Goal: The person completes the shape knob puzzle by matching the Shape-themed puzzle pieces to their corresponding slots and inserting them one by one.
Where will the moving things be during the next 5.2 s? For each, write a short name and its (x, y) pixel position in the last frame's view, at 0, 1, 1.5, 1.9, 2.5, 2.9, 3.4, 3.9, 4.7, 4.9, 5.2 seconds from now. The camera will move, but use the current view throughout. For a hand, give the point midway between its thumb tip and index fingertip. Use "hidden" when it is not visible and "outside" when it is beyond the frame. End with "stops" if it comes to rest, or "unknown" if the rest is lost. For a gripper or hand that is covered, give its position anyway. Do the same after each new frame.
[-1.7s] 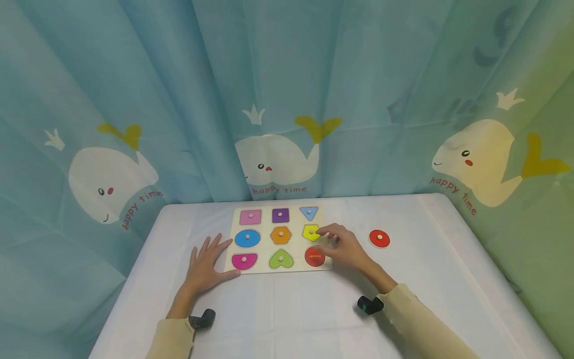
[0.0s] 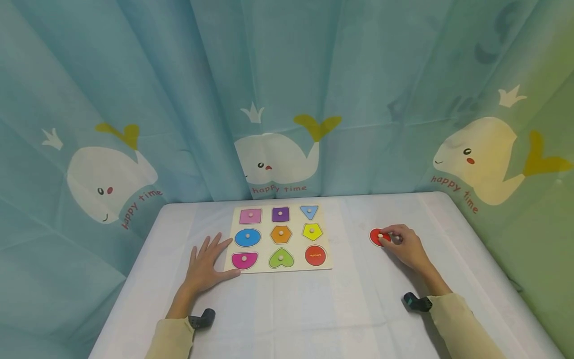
red circle knob puzzle piece: (380, 237) (378, 236) (358, 234) (338, 235) (319, 250) (316, 255) stops
right hand: (382, 237) (381, 237) (361, 234) (339, 235) (320, 251) (316, 256) stops

